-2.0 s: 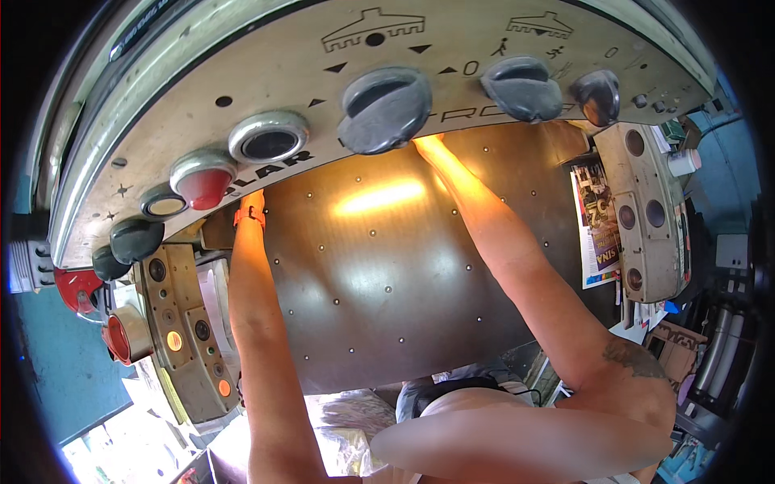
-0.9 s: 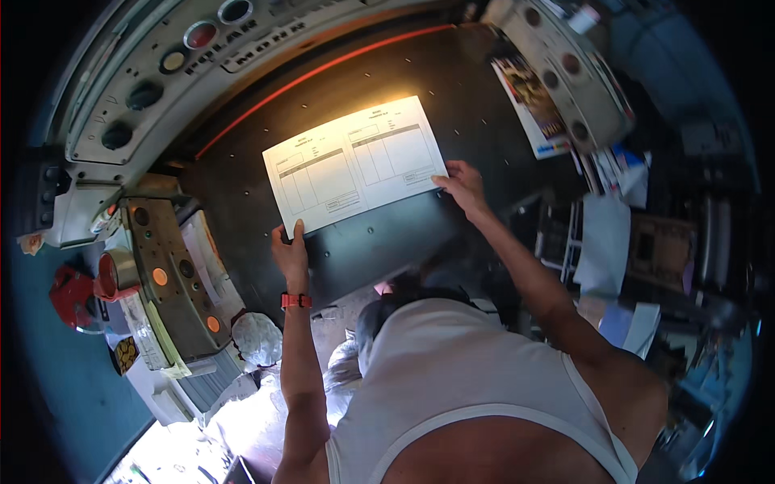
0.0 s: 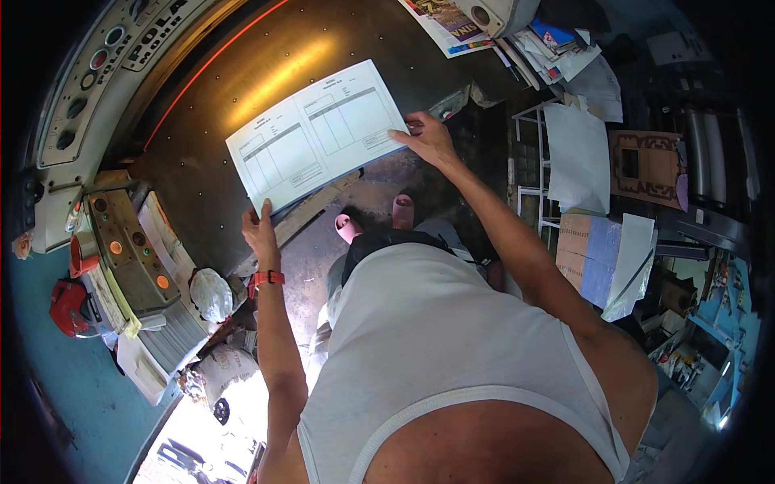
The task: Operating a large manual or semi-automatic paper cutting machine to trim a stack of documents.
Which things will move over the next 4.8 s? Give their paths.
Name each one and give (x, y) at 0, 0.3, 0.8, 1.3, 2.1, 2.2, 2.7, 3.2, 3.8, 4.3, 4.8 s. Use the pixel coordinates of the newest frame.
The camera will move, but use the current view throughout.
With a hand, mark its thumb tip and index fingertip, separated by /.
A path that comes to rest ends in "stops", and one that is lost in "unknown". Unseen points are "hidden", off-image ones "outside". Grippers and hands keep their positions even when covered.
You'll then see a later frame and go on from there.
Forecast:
blue-edged paper stack: (320, 143) (320, 140) (306, 157) (309, 162) (321, 152) (319, 148) (318, 151) (320, 159) (316, 157) (315, 154) (309, 164)
printed form sheet with tables: (318, 136) (321, 134) (345, 119) (324, 126) (293, 132) (295, 127) (302, 129) (302, 126) (304, 122) (307, 119) (337, 105)
left hand: (266, 200)/(262, 209) (260, 201)/(257, 205) (263, 204)/(262, 204) (262, 204)/(264, 202) (250, 187)/(248, 186) (254, 187)/(250, 187) (257, 185)/(252, 186) (250, 193)/(250, 191) (253, 201)/(244, 193) stops
right hand: (393, 134)/(408, 121) (391, 130)/(404, 119) (440, 108)/(445, 114) (419, 120)/(430, 123) (367, 78)/(375, 83) (377, 91)/(385, 96) (391, 100)/(396, 104) (387, 103)/(393, 107) (393, 109)/(402, 112) (401, 110)/(407, 113) (431, 100)/(436, 106)

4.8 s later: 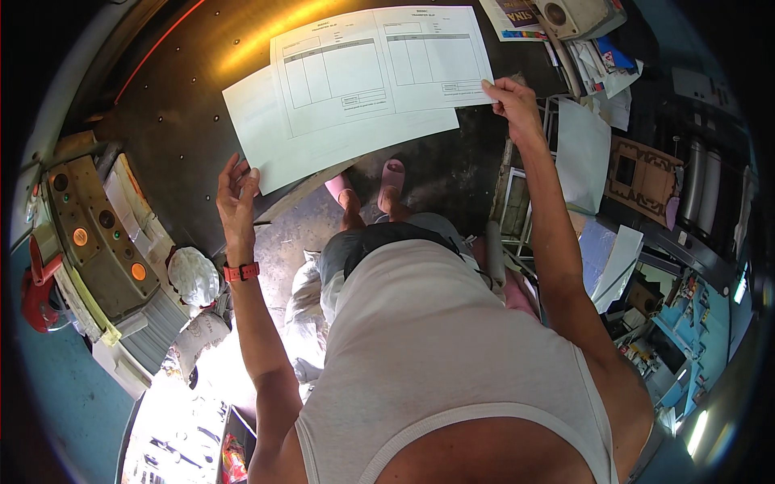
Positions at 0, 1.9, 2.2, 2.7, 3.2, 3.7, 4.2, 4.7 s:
blue-edged paper stack: (333, 131) (354, 99) (354, 99) (354, 99) (354, 99) (354, 99) (345, 99) (376, 117)
printed form sheet with tables: (381, 67) (397, 83) (540, 92) (608, 246) (602, 263) (616, 269) stops
left hand: (254, 171)/(238, 157) (238, 179)/(218, 172) (248, 122)/(229, 108) (298, 99)/(277, 82) (304, 101)/(281, 83) (233, 164)/(227, 168) (284, 207)/(306, 205) (267, 200)/(301, 188)
right hand: (482, 83)/(485, 90) (496, 98)/(499, 98) (608, 153)/(606, 152) (604, 308)/(603, 306) (572, 314)/(572, 317) (572, 216)/(578, 215) (430, 101)/(416, 102) (456, 138)/(450, 131)

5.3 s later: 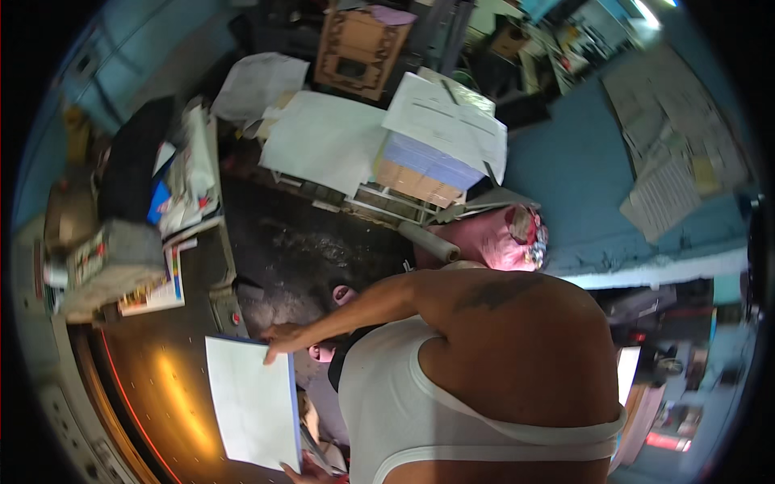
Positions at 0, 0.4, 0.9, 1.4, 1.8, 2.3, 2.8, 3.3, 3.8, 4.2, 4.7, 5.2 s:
blue-edged paper stack: (254, 402) (286, 352) (442, 134) (474, 109) (471, 112) (467, 110) (467, 113) (471, 116) (469, 113) stops
long dark metal strip: (466, 123) (466, 123) (466, 123) (466, 123) (494, 166) (492, 245) (572, 226) (528, 146) (528, 149) (555, 158) (496, 96) (477, 106)
left hand: (285, 464)/(280, 455) (255, 426)/(259, 417) (357, 143)/(356, 150) (412, 98)/(403, 108) (413, 98)/(406, 108) (415, 99)/(407, 110) (414, 98)/(407, 107) (411, 97)/(404, 108) (409, 98)/(401, 110) (410, 91)/(402, 109) (411, 89)/(403, 110) (419, 96)/(409, 106)
right hand: (268, 362)/(265, 344) (328, 314)/(326, 305) (486, 172)/(477, 169) (507, 139)/(493, 137) (481, 184)/(483, 193) (507, 318)/(505, 324) (512, 231)/(513, 229) (489, 182)/(499, 171) (482, 189)/(489, 173) (516, 179)/(504, 184) (508, 153)/(515, 158) (443, 154)/(451, 143)

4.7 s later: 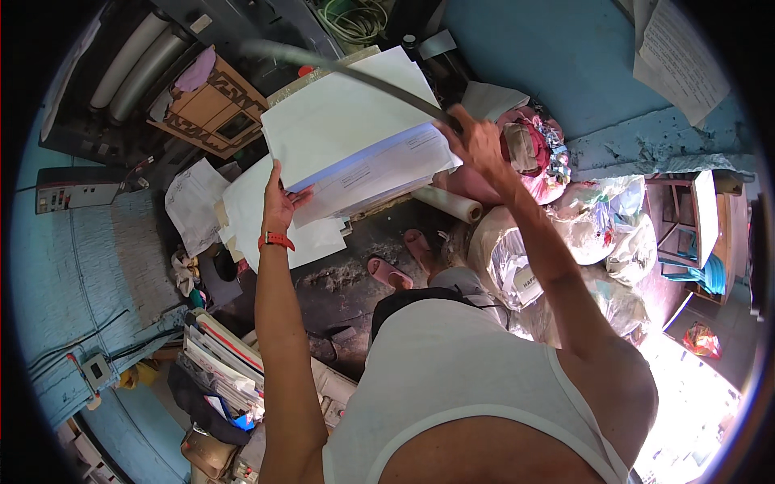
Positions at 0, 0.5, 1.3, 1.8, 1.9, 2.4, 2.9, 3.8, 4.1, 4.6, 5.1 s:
printed form sheet with tables: (373, 167) (373, 167) (364, 173) (364, 171) (365, 173) (370, 187) (402, 217) (381, 220) (350, 249) (284, 290) (261, 264)
long dark metal strip: (357, 75) (353, 102) stops
left hand: (276, 159)/(298, 169) (290, 160)/(297, 164) (290, 153)/(295, 159) (292, 153)/(296, 159) (290, 152)/(293, 158) (288, 155)/(292, 161) (289, 158)/(292, 164) (275, 208)/(274, 201) (366, 327)/(292, 282) (271, 348)/(260, 337) (251, 314)/(244, 307)
right hand: (440, 126)/(455, 119) (369, 207)/(365, 191) (371, 176)/(358, 163) (382, 169)/(380, 163) (384, 172)/(384, 166) (414, 183)/(413, 177) (429, 252)/(422, 243) (440, 231)/(432, 218) (368, 280)/(365, 269) (311, 314)/(303, 309) (234, 249)/(228, 249)

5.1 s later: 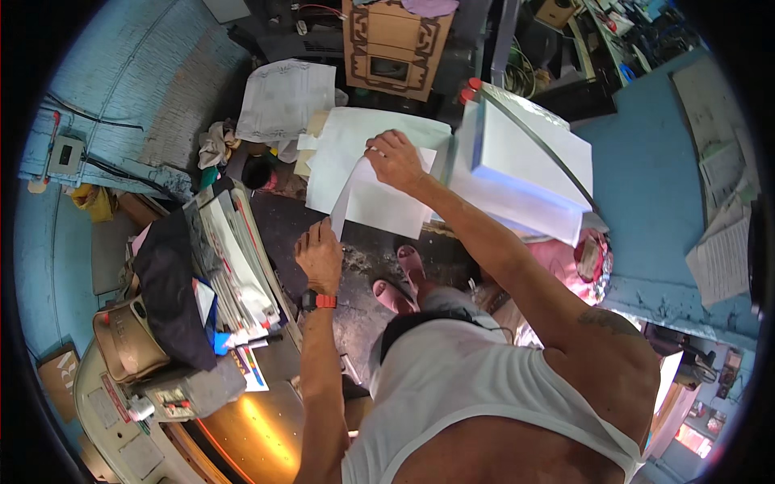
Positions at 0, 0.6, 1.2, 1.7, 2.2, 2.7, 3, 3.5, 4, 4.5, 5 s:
printed form sheet with tables: (375, 194) (348, 169) (329, 230) (324, 254) (328, 273) (328, 245) (342, 237) (322, 238) (344, 76) (360, 155) (351, 165)
large blank white sheet: (363, 143) (380, 174) (373, 169) (374, 164) (341, 93) (407, 8) (388, 78) (355, 153) (373, 180) (386, 174) (378, 158)
left hand: (327, 230)/(328, 218) (324, 195)/(325, 187) (299, 272)/(296, 265) (306, 309)/(302, 301) (291, 278)/(287, 278) (302, 229)/(295, 225) (319, 241)/(313, 235) (281, 250)/(276, 244) (322, 124)/(332, 102) (381, 211)/(382, 199) (395, 199)/(388, 180)
right hand: (373, 158)/(369, 154) (410, 218)/(413, 227) (399, 222)/(404, 224) (393, 214)/(398, 215) (355, 85)/(357, 63) outside (434, 129)/(427, 125) (403, 214)/(404, 213) (409, 241)/(412, 237) (412, 232)/(415, 232) (379, 226)/(383, 214)

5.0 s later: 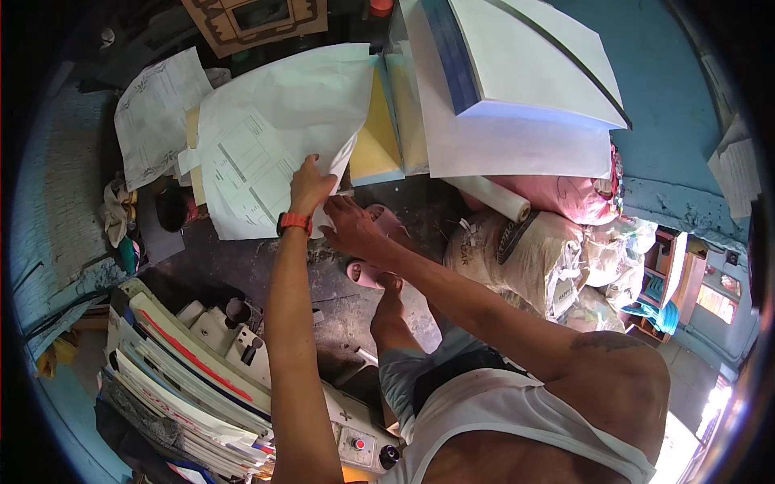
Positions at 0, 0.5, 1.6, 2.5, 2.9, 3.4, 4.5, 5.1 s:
printed form sheet with tables: (252, 175) (252, 175) (252, 175) (221, 178) (214, 164) (223, 143) (235, 136) (235, 136)
large blank white sheet: (291, 127) (279, 134) (277, 136) (281, 131) (282, 122) (286, 114) (250, 134) (250, 134)
white sheet with gray printed graphics: (222, 207) (222, 207) (222, 207) (222, 207) (213, 219) (206, 233) hidden (702, 107)
left hand: (335, 177)/(315, 154) (332, 179)/(314, 160) (349, 200)/(321, 166) (287, 173)/(281, 178) (301, 159)/(294, 164) (295, 157)/(289, 162) unknown
right hand: (329, 228)/(328, 209) (368, 167)/(392, 142) (369, 169)/(393, 160) (355, 234)/(357, 232) (322, 210)/(323, 203) (313, 219)/(308, 213) unknown

